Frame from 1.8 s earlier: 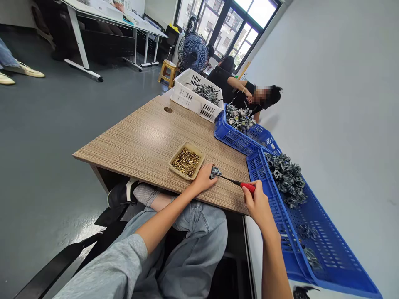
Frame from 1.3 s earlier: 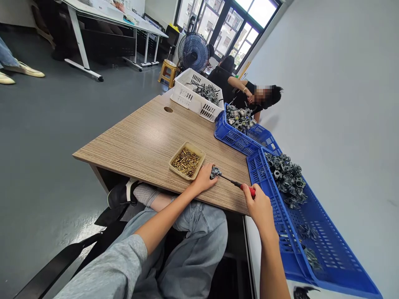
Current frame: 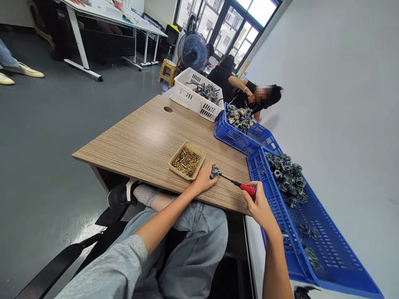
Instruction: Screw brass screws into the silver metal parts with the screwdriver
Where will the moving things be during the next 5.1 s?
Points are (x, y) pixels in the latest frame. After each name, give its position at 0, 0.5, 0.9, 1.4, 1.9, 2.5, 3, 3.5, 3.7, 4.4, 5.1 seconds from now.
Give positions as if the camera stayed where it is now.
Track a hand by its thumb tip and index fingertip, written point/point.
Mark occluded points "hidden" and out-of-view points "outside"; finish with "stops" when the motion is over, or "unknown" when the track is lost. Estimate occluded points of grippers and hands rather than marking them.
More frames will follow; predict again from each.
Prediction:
right hand: (244, 190)/(247, 187) (244, 184)/(249, 192) (244, 189)/(248, 187) (244, 184)/(250, 192) (243, 190)/(246, 188) (243, 186)/(248, 188) (244, 186)/(248, 188) (244, 188)/(247, 186) (244, 186)/(249, 190) (241, 187)/(244, 195) (246, 191)/(245, 187)

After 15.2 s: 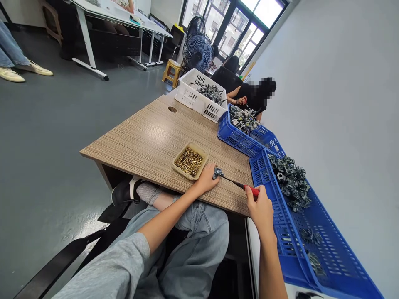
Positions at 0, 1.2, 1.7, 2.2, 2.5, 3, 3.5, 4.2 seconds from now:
red-handled screwdriver: (243, 186) (241, 187) (242, 186) (251, 195) (250, 198) (248, 199) (251, 199) (246, 204)
left hand: (218, 177)/(220, 168) (218, 177)/(220, 168) (218, 177)/(219, 168) (218, 168)/(216, 168) (223, 173)/(216, 174) (225, 182)/(218, 171) (220, 182)/(224, 169) (220, 183)/(222, 172)
right hand: (247, 187)/(252, 193) (245, 189)/(249, 191) (246, 186)/(251, 193) (260, 197)/(257, 200) (259, 201)/(255, 204) (257, 201)/(254, 204) (258, 202)/(251, 204) (251, 208)/(247, 209)

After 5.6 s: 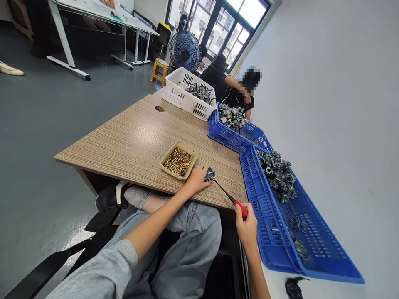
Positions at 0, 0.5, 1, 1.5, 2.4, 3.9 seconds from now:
right hand: (237, 205)/(238, 210) (241, 201)/(239, 206) (238, 200)/(236, 207) (236, 201)/(236, 206) (236, 203)/(235, 201) (236, 200)/(232, 203)

